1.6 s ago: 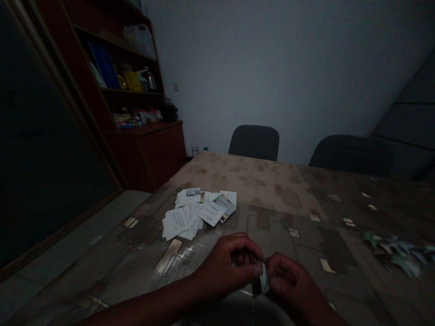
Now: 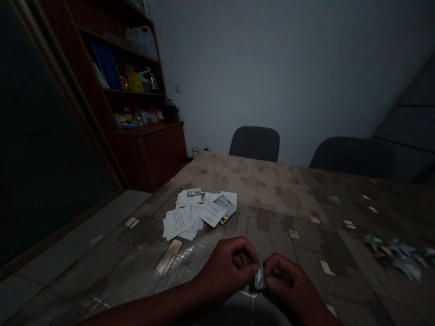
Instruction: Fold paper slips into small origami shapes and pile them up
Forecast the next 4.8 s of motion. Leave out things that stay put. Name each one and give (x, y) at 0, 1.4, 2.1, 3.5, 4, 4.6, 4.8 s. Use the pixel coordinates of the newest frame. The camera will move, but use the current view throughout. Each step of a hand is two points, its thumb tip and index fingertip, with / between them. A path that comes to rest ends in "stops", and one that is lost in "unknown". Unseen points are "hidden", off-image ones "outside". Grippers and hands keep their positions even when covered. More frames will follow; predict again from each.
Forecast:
small folded paper origami: (260, 278) (260, 281) (259, 279) (263, 265) (262, 265) stops
left hand: (256, 270)/(255, 268) (262, 272)/(258, 271) (253, 270)/(257, 272) (257, 277)/(256, 273) (261, 278)/(255, 268) (253, 267)/(256, 274) (254, 267)/(257, 275)
right hand: (268, 282)/(268, 282) (267, 282)/(268, 284) (267, 280)/(267, 282) (268, 273)/(267, 279) (270, 276)/(268, 283) (270, 262)/(274, 290) (267, 265)/(270, 291)

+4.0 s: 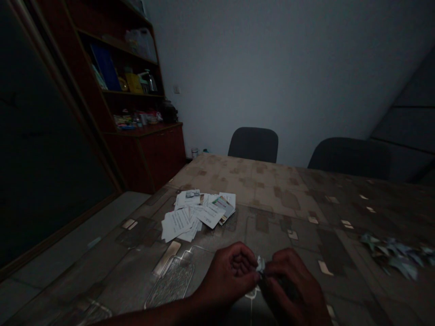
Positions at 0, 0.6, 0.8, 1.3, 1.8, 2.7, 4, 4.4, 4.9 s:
left hand: (259, 279)/(254, 269) (251, 268)/(255, 275) (253, 268)/(255, 276) (255, 270)/(255, 274) (251, 274)/(252, 270) (252, 275)/(252, 275) (253, 278)/(254, 272) (251, 271)/(253, 268) (253, 274)/(255, 272)
right hand: (268, 276)/(266, 283) (268, 263)/(272, 291) (266, 265)/(269, 292) (261, 270)/(265, 285) (261, 274)/(265, 288) (261, 271)/(264, 287) (264, 276)/(264, 289) (262, 272)/(261, 282) (262, 272)/(267, 282)

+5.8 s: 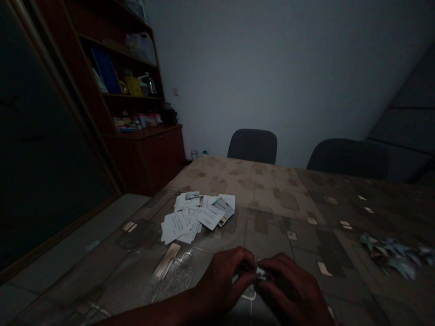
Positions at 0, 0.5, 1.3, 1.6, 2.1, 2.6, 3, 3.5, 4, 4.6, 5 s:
small folded paper origami: (260, 273) (260, 275) (261, 273) (261, 274) (261, 273) (260, 274) (261, 274) (261, 274) (263, 285) (264, 293) (264, 292)
left hand: (252, 275)/(254, 274) (251, 276)/(253, 275) (252, 275)/(252, 273) (251, 277)/(251, 274) (253, 275)/(252, 277) (252, 277)/(252, 277) (252, 277)/(253, 276) (253, 273)/(252, 274) (254, 285)/(252, 274) (255, 289)/(254, 287) (254, 285)/(254, 286)
right hand: (262, 282)/(258, 273) (260, 281)/(258, 280) (260, 280)/(256, 272) (260, 278)/(258, 281) (259, 280)/(257, 279) (260, 280)/(257, 281) (260, 281)/(257, 276) (273, 278)/(265, 282) (275, 290)/(268, 281) (271, 295)/(264, 295) (270, 291)/(263, 289)

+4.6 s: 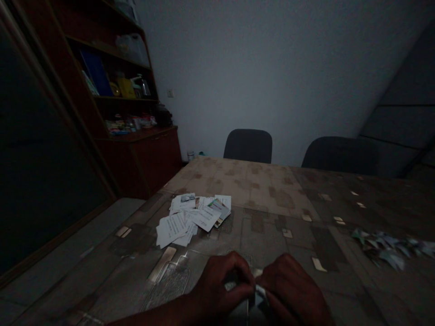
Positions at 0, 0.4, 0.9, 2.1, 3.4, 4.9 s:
small folded paper origami: (260, 292) (259, 291) (255, 283) (257, 278) (254, 271) (267, 267)
left hand: (250, 288)/(250, 287) (250, 285)/(249, 286) (246, 276)/(246, 280) (248, 278)/(248, 279) (245, 270)/(246, 270) (243, 263)/(247, 260)
right hand: (266, 293)/(259, 294) (265, 289)/(259, 288) (264, 285)/(255, 283) (259, 286)/(252, 278) (264, 275)/(261, 277) (266, 269)/(271, 277)

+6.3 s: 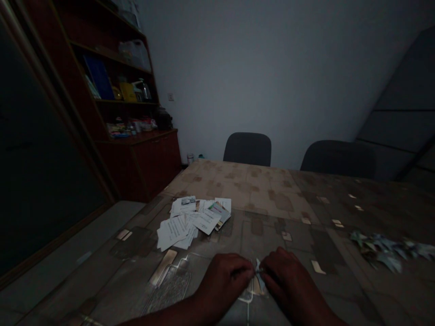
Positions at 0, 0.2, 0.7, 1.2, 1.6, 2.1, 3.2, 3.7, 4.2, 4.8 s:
small folded paper origami: (259, 273) (259, 273) (276, 277) (406, 254) (426, 252) (425, 248) hidden hidden hidden hidden
left hand: (252, 273)/(256, 284) (248, 272)/(255, 276) (246, 272)/(254, 278) (246, 268)/(250, 276) (246, 266)/(249, 274) (247, 265)/(249, 273) (248, 266)/(250, 273) (246, 264)/(249, 271) (199, 198)/(199, 193) (198, 229)/(202, 214)
right hand: (266, 273)/(265, 280) (268, 273)/(266, 280) (283, 273)/(280, 281) (371, 248)/(366, 248) (433, 265)/(427, 264) (412, 260)/(404, 260) (420, 259)/(405, 254) (400, 249)/(389, 238) (264, 269)/(254, 269) (219, 234)/(211, 225)

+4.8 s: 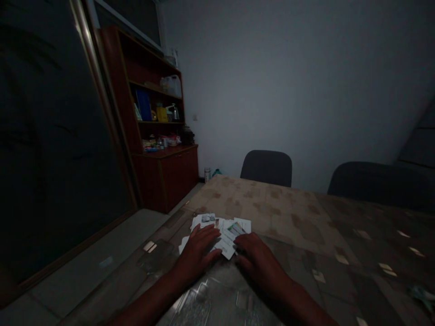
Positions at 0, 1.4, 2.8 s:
paper slip with bluish picture: (237, 231) (231, 235) (273, 283)
left hand: (218, 251)/(222, 234) (215, 241)/(223, 237) (265, 312)/(265, 276)
right hand: (240, 260)/(232, 248) (246, 240)/(243, 242) (297, 291)/(291, 295)

